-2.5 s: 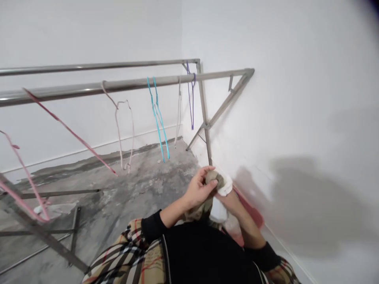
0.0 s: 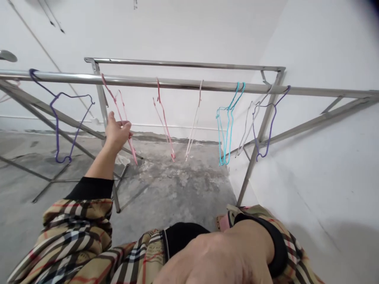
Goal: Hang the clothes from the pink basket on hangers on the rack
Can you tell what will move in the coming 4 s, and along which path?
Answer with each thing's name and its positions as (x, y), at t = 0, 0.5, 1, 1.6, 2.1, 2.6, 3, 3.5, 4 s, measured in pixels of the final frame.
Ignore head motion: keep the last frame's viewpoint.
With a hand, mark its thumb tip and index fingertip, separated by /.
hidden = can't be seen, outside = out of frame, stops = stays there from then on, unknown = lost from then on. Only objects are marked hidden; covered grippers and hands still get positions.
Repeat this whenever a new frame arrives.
purple hanger: (70, 122) (70, 122) (70, 122) (70, 122) (70, 122) (50, 116) (158, 117) (219, 125) (263, 121)
pink hanger: (123, 122) (176, 129) (241, 131) (283, 130) (265, 134) stops
dark pink hanger: (165, 122) (184, 125) (246, 127) (290, 128) hidden hidden hidden hidden hidden
pale pink hanger: (194, 122) (194, 122) (245, 128) (288, 128) hidden hidden hidden hidden hidden
turquoise hanger: (224, 130) (224, 130) (250, 128) (292, 129) hidden hidden hidden hidden hidden
turquoise hanger: (230, 130) (230, 130) (253, 129) (295, 129) hidden hidden hidden hidden hidden
grey hanger: (249, 126) (249, 126) (249, 126) (298, 130) (280, 132) (280, 132) (280, 132) hidden hidden
purple hanger: (265, 125) (265, 125) (265, 125) (298, 130) (292, 132) stops
left hand: (133, 122)/(116, 111) (178, 120)/(179, 113) (245, 123)/(245, 117) (286, 125)/(283, 122) (196, 133)/(195, 114) (75, 118)/(76, 117) (157, 126)/(157, 119) (220, 130)/(221, 125) (266, 128)/(265, 126)

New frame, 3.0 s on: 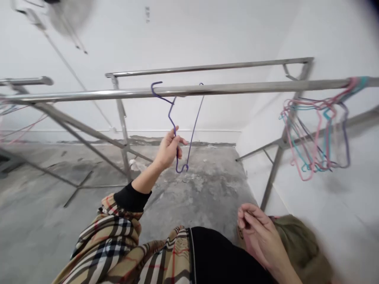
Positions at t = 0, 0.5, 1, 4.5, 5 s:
small white top: (317, 283) (317, 283) (317, 283) hidden (319, 244)
purple hanger: (185, 126) (248, 130) (301, 121) (281, 129) (281, 129)
left hand: (180, 135)/(178, 127) (249, 135)/(249, 129) (305, 129)/(301, 126) unknown
right hand: (244, 213)/(242, 208) (264, 227)/(259, 222) (257, 243)/(252, 237) outside (287, 240)/(281, 224)

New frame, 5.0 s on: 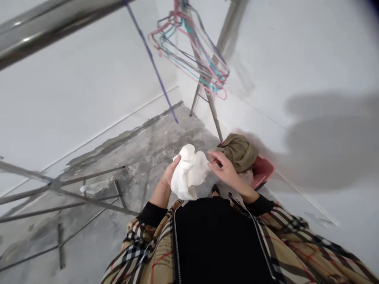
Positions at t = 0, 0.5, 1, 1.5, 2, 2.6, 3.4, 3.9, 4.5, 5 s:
small white top: (189, 172) (120, 234) (111, 231) (106, 226) (71, 240) (95, 221) (128, 197) (117, 210) (129, 199) (91, 257)
left hand: (181, 155)/(196, 163) (157, 182)/(165, 178) (152, 175)/(154, 168) (120, 159)/(124, 150) (142, 195)/(135, 197) (105, 180)/(118, 178) unknown
right hand: (208, 166)/(204, 157) (155, 174)/(156, 177) (135, 176)/(144, 178) (149, 171)/(149, 176) (119, 170)/(113, 164) (151, 175)/(146, 165) (165, 174)/(160, 164) (181, 157)/(181, 157) (198, 145)/(205, 146) unknown

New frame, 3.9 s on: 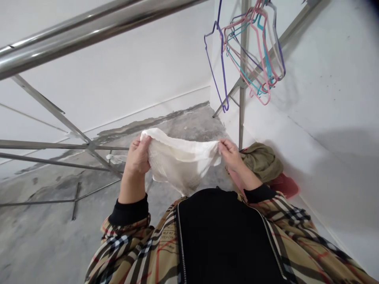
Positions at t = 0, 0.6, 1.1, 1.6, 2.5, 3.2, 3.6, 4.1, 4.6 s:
small white top: (181, 162) (199, 153) (179, 179) (177, 174) (175, 173) (188, 174) (191, 181) (190, 172) (189, 177)
purple hanger: (217, 62) (217, 62) hidden hidden (239, 165) (231, 170) (216, 168) (211, 167) (207, 161)
left hand: (149, 134)/(154, 137) (160, 142)/(163, 145) (183, 159)/(183, 165) (169, 157)/(173, 158) (168, 153)/(173, 152) (183, 165)/(188, 162) (189, 164)/(190, 159) (195, 167)/(197, 163) (197, 163)/(196, 158)
right hand: (218, 144)/(215, 145) (240, 136)/(243, 140) unknown

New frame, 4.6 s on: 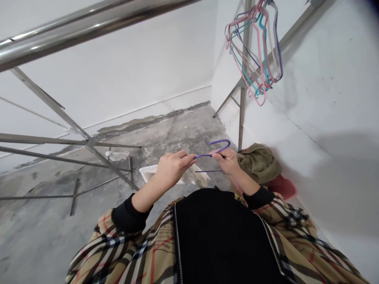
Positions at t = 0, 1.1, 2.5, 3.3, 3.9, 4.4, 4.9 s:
small white top: (187, 175) (189, 175) (192, 172) (201, 158) (199, 160) (201, 161) (187, 162)
purple hanger: (204, 160) (208, 155) (187, 162) (192, 143) (198, 135) (189, 149) (166, 142)
left hand: (195, 161)/(194, 157) (188, 163)/(191, 157) (169, 173)/(170, 170) (147, 161)/(147, 158) (137, 156)/(132, 150) (156, 155)/(158, 152) (137, 154)/(140, 150)
right hand: (211, 153)/(210, 160) (194, 167)/(193, 164) (224, 154)/(222, 146) (238, 148)/(233, 148) (242, 146)/(239, 145) (237, 141)/(233, 143) (226, 153)/(222, 152)

